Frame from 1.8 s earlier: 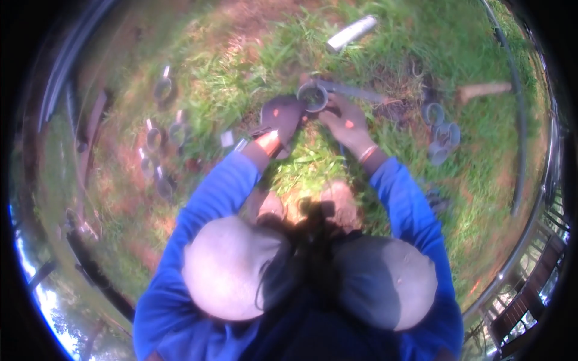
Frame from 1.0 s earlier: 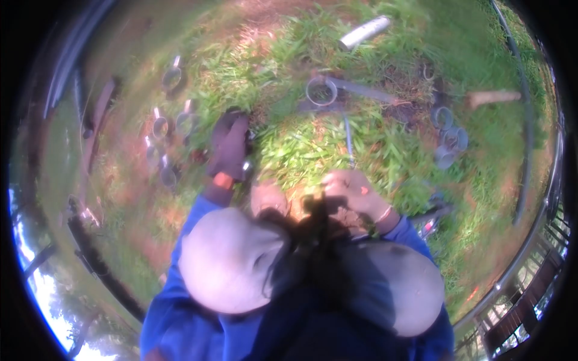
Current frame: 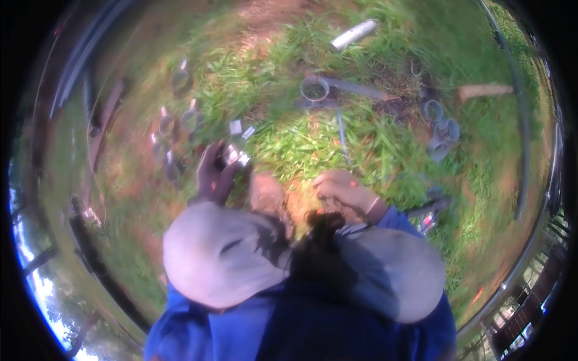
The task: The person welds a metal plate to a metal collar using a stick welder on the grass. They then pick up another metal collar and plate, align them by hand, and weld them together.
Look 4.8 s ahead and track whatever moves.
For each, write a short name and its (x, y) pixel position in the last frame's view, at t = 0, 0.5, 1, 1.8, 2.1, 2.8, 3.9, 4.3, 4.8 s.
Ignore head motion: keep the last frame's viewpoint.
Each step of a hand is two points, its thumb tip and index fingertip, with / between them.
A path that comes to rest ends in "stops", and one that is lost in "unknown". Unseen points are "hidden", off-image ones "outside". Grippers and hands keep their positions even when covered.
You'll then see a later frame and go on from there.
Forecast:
small square metal plate: (232, 155) (320, 136) (321, 134) (315, 134) (314, 135) (315, 136) (312, 120) (312, 108) (313, 108)
left hand: (236, 161)/(225, 142) (310, 148)/(305, 114) (306, 144)/(311, 137) (304, 139)/(312, 144) (304, 139)/(312, 143) (313, 148)/(324, 144) (311, 131)/(309, 138) (313, 115)/(313, 125) (313, 124)/(310, 127)
right hand: (321, 187)/(317, 184) (323, 150)/(315, 143) (325, 148)/(319, 134) (327, 147)/(318, 127) (326, 149)/(318, 127) (321, 149)/(324, 131) (343, 142)/(353, 117) (419, 205)/(429, 203) (421, 202)/(417, 205)

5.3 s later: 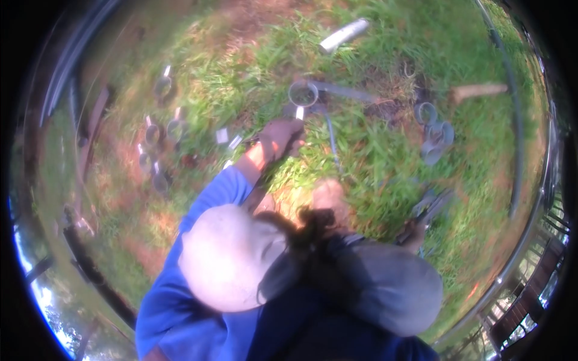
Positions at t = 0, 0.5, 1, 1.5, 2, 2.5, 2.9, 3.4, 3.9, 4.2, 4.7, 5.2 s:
welding electrode holder with rod: (430, 212) (419, 190) (380, 187) (375, 186) (372, 186) (376, 192) (374, 193) (373, 193) (372, 192) (376, 194) (373, 191) (380, 193)
left hand: (299, 124)/(300, 130) (299, 125)/(301, 131) (300, 129)/(300, 134) (299, 129)/(299, 133) (301, 125)/(301, 130) (302, 133)/(301, 136) (299, 129)/(303, 133) (302, 136)/(299, 136) (301, 133)/(301, 135) stops
right hand: (417, 221)/(412, 221) (395, 222)/(406, 211) (376, 214)/(390, 198) (372, 216)/(385, 199) (377, 215)/(388, 196) (377, 215)/(390, 205) (380, 218)/(385, 212) (377, 219)/(385, 205) (375, 217)/(384, 206) (378, 215)/(385, 204) (385, 217)/(385, 203) (374, 218)/(389, 200)

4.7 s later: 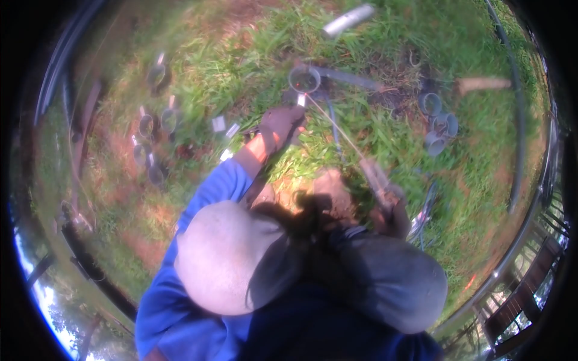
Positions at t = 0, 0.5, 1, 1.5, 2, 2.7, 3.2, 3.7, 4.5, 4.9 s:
round metal collar: (304, 79) (304, 79) (304, 79) (304, 79) (304, 79) (299, 81) (291, 82) (288, 83) (280, 87) (289, 89)
small square metal plate: (302, 100) (302, 99) (301, 100) (301, 100) (301, 101) (312, 96) (311, 81) (299, 64) (298, 74) (309, 84)
welding electrode holder with rod: (379, 185) (387, 187) (391, 183) (390, 182) (399, 182) (404, 184) (395, 181) (386, 179) (381, 176) (381, 177)
left hand: (302, 114)/(302, 121) (301, 117)/(301, 120) (302, 114)/(301, 119) (301, 118)/(299, 121) (283, 114)/(279, 105) (291, 91)/(289, 85) (288, 93)/(277, 79) (278, 91)/(276, 85) (277, 99)/(269, 85) (280, 99)/(277, 76)
right hand: (388, 210)/(388, 194) (377, 210)/(393, 192) (377, 209)/(395, 193) (375, 209)/(393, 191) (381, 206)/(403, 188) (384, 209)/(402, 195) (383, 210)/(403, 189) (382, 207)/(394, 186) (378, 207)/(388, 188) (381, 202)/(388, 188)

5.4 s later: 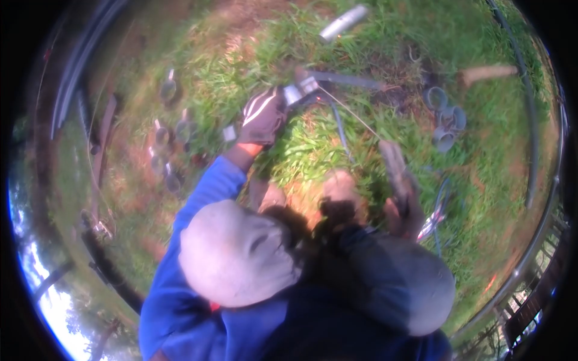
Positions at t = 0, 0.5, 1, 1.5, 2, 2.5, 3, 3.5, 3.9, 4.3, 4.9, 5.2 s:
welding electrode holder with rod: (396, 171) (387, 171) (386, 171) (388, 170) (385, 170) (384, 169) (387, 168) (383, 168) (384, 168) (385, 167) (383, 167) (389, 152)
right hand: (401, 193)/(397, 184) (389, 196)/(392, 186) (381, 202)/(393, 188) (392, 195)/(394, 182) (380, 203)/(395, 183) (383, 200)/(397, 178) (380, 201)/(397, 181) (387, 200)/(398, 174) (378, 202)/(396, 182) (387, 199)/(398, 174) (386, 198)/(398, 173) (383, 188)/(400, 168)

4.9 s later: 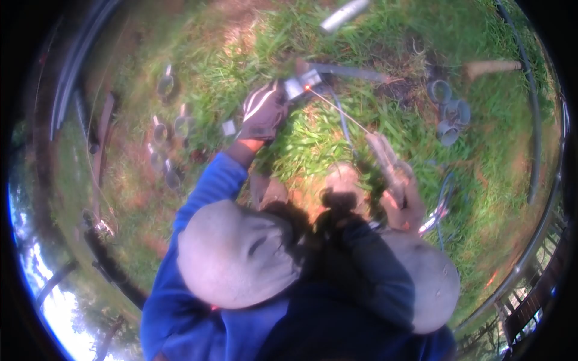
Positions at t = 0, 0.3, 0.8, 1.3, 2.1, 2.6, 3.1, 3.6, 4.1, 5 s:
welding electrode holder with rod: (387, 162) (394, 146) (386, 143) (385, 144) (387, 144) (384, 145) (383, 144) (387, 144) (382, 144) (380, 145)
left hand: (286, 100)/(282, 91) (288, 98)/(284, 90) (289, 101)/(283, 90) (285, 98)/(287, 87) (290, 92)/(284, 95) (285, 92)/(283, 95) (288, 90)/(286, 94) (286, 94)/(285, 91) (289, 96)/(284, 91) (291, 98)/(286, 79)
right hand: (390, 194)/(402, 168) (387, 183)/(405, 163) (384, 182)/(402, 159) (390, 180)/(400, 158) (384, 182)/(402, 160) stops

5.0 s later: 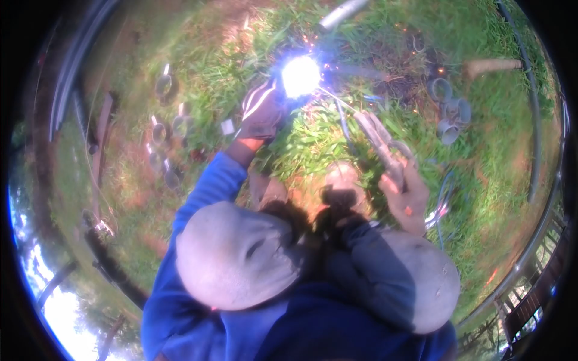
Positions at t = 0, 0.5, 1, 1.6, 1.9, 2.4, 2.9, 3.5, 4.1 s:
left hand: (290, 97)/(285, 77) (281, 96)/(284, 83) (286, 99)/(284, 84) (291, 92)/(287, 77) (289, 99)/(285, 91) (287, 99)/(282, 90) (286, 92)/(286, 89) (286, 91)/(286, 81) (287, 97)/(282, 91)

